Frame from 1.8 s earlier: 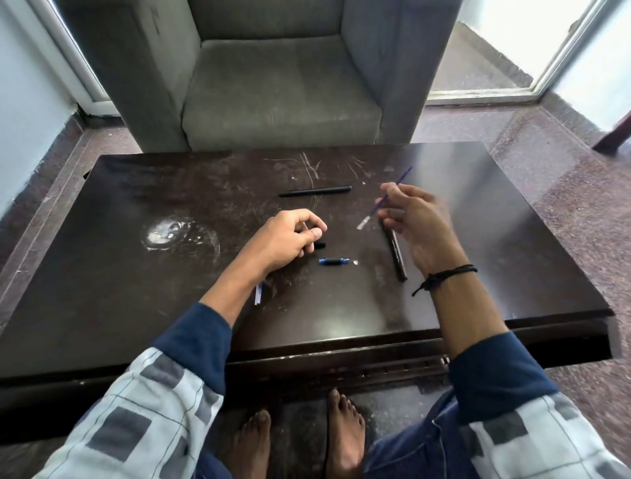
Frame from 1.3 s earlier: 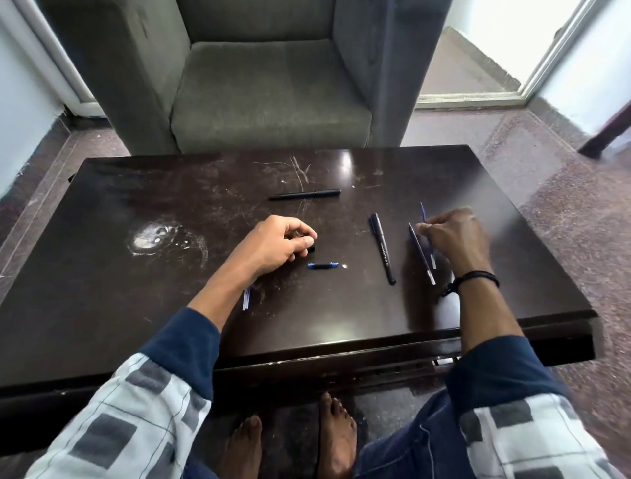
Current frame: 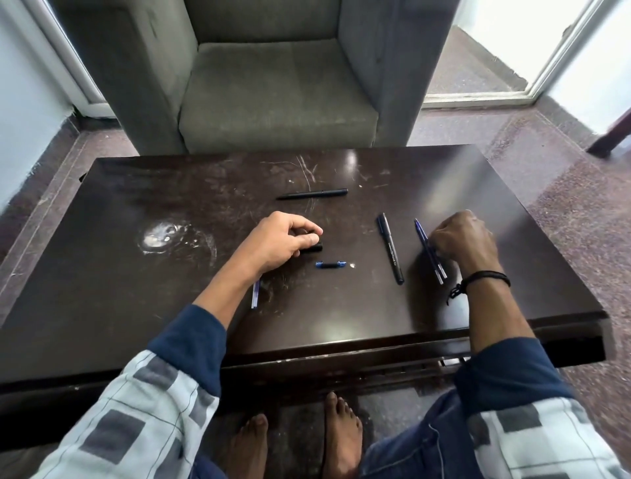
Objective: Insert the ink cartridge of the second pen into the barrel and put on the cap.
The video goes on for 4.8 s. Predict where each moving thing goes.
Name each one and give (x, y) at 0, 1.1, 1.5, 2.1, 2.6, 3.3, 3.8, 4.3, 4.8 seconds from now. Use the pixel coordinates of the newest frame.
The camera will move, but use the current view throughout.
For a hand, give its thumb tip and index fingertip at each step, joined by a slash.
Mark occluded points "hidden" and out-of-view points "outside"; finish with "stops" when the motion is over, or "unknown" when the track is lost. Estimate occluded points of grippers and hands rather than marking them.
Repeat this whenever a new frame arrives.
blue ink cartridge: (255, 292) (255, 292) (255, 292) (255, 292) (255, 292) (254, 276) (263, 278) (260, 282) (314, 222)
left hand: (315, 238)/(321, 235) (308, 233)/(314, 227) (297, 232)/(300, 225) (262, 218)/(260, 215) (262, 217)/(261, 214) (264, 217)/(262, 213) (265, 217)/(263, 214) (265, 218)/(263, 215) (278, 232)/(290, 225)
right hand: (440, 245)/(439, 244) (368, 236)/(360, 233) (344, 248)/(336, 249) (274, 269)/(273, 258) (270, 280)/(259, 271) (271, 277)/(257, 269) (272, 276)/(260, 276) (284, 268)/(268, 268) (330, 221)/(324, 219)

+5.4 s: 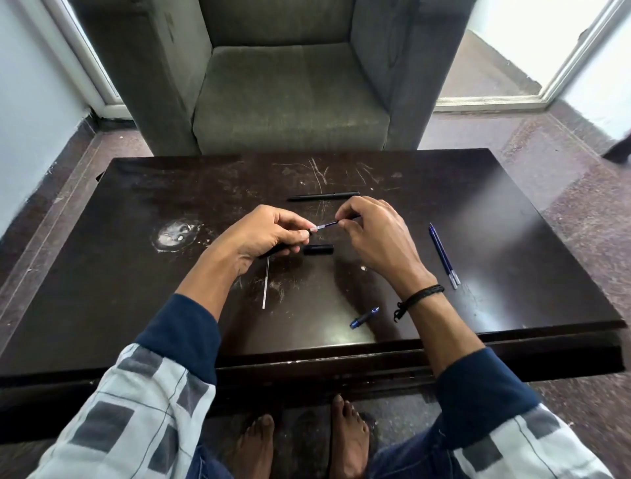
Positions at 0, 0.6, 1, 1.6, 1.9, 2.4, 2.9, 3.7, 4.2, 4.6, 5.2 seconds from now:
blue and black pen tip section: (364, 317) (364, 317) (364, 317) (364, 317) (364, 317) (364, 317) (364, 317) (364, 317) (364, 317) (363, 319) (361, 243)
left hand: (305, 239)/(315, 232) (311, 244)/(315, 239) (306, 239)/(311, 234) (314, 242)/(319, 236) (314, 241)/(320, 236) (318, 247)/(321, 237) (318, 247)/(322, 236) (318, 245)/(322, 234) stops
right hand: (344, 221)/(339, 219) (334, 228)/(334, 226) (349, 206)/(367, 184) (350, 212)/(350, 217) (341, 214)/(343, 222) (338, 220)/(339, 226) (334, 220)/(339, 231) (341, 223)/(340, 225) (344, 245)/(352, 234) (370, 325)/(353, 305) (365, 252)/(368, 244)

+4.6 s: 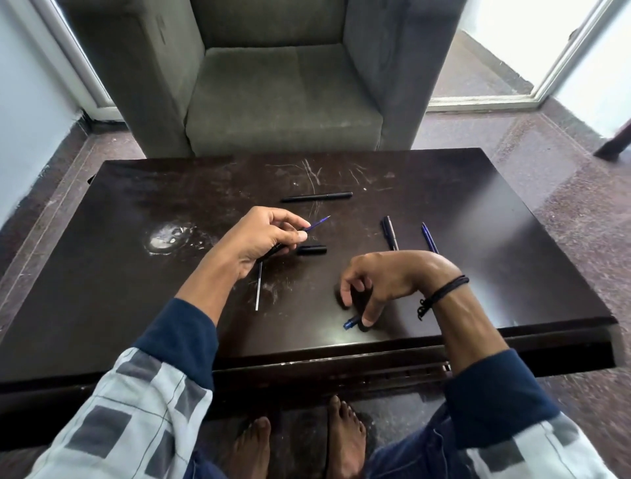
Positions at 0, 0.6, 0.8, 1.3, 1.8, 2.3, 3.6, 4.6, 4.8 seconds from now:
blue ink cartridge: (317, 223) (320, 226) (322, 227) (326, 232) (325, 235) (322, 238) hidden hidden hidden
blue and black pen tip section: (356, 319) (353, 244) (360, 214) (355, 223) (350, 226) (342, 233) (327, 238) stops
left hand: (304, 240)/(308, 230) (307, 244)/(310, 232) (308, 246)/(311, 234) (310, 251)/(313, 239) stops
right hand: (363, 326)/(346, 305) (358, 252)/(360, 244) (365, 220)/(367, 215) (359, 225)/(359, 218) (354, 230)/(352, 224) (346, 234)/(344, 229) (335, 236)/(336, 232) stops

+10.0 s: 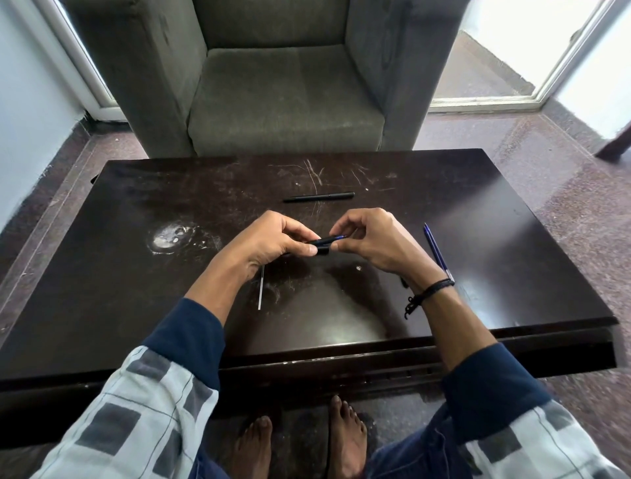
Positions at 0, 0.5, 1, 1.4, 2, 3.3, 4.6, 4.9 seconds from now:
black pen barrel: (287, 254) (287, 254) (287, 254) (286, 254) (287, 254) (292, 218) (306, 236) (306, 235)
blue and black pen tip section: (329, 239) (328, 240) (324, 240) (323, 241) (327, 240) (305, 210) hidden hidden
black pen cap: (321, 251) (321, 251) (321, 251) (321, 251) (321, 251) (314, 252) (333, 224) (327, 228)
left hand: (316, 256)/(320, 242) (315, 256)/(320, 242) (315, 257)/(320, 242) (315, 255)/(319, 240) (315, 257)/(320, 243) (295, 227)/(292, 220) (311, 243)/(312, 237) (314, 242)/(314, 234)
right hand: (332, 246)/(334, 238) (331, 244)/(334, 238) (330, 242)/(334, 240) (329, 237)/(334, 241) (331, 245)/(332, 241) (316, 257)/(312, 243) (344, 215)/(352, 214) (334, 221)/(343, 222)

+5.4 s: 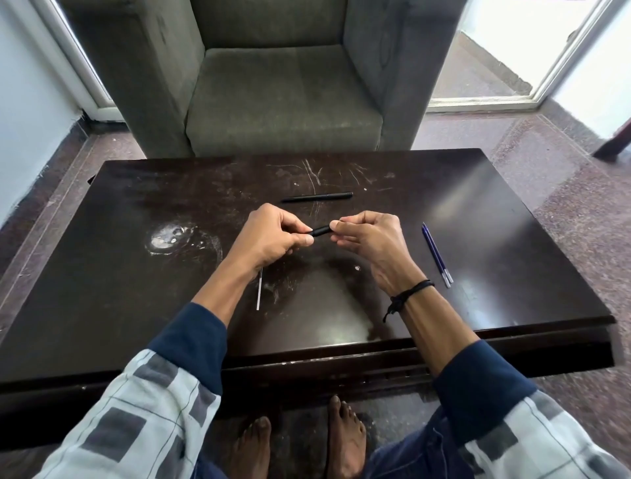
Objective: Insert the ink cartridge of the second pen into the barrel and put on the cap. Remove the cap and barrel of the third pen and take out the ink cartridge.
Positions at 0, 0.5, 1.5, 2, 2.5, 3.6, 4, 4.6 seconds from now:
black pen barrel: (304, 235) (314, 224) (320, 206) stops
black pen cap: (322, 230) (345, 217) (346, 203) stops
black capped pen: (396, 249) (396, 249) (396, 249) (396, 249) (396, 249) (364, 260) (351, 246) (341, 239)
left hand: (312, 243)/(312, 234) (312, 232)/(314, 220) (301, 208)/(306, 200) (297, 209)/(303, 202) (294, 205)/(296, 196) (336, 223)/(336, 228) (338, 234)/(336, 228) (334, 233)/(330, 226)
right hand: (330, 226)/(343, 227) (353, 213)/(363, 212) (357, 204)/(355, 195) (360, 206)/(355, 196) (414, 196)/(417, 191) (375, 274)/(366, 261) (347, 244)/(351, 244) (340, 235)/(355, 247)

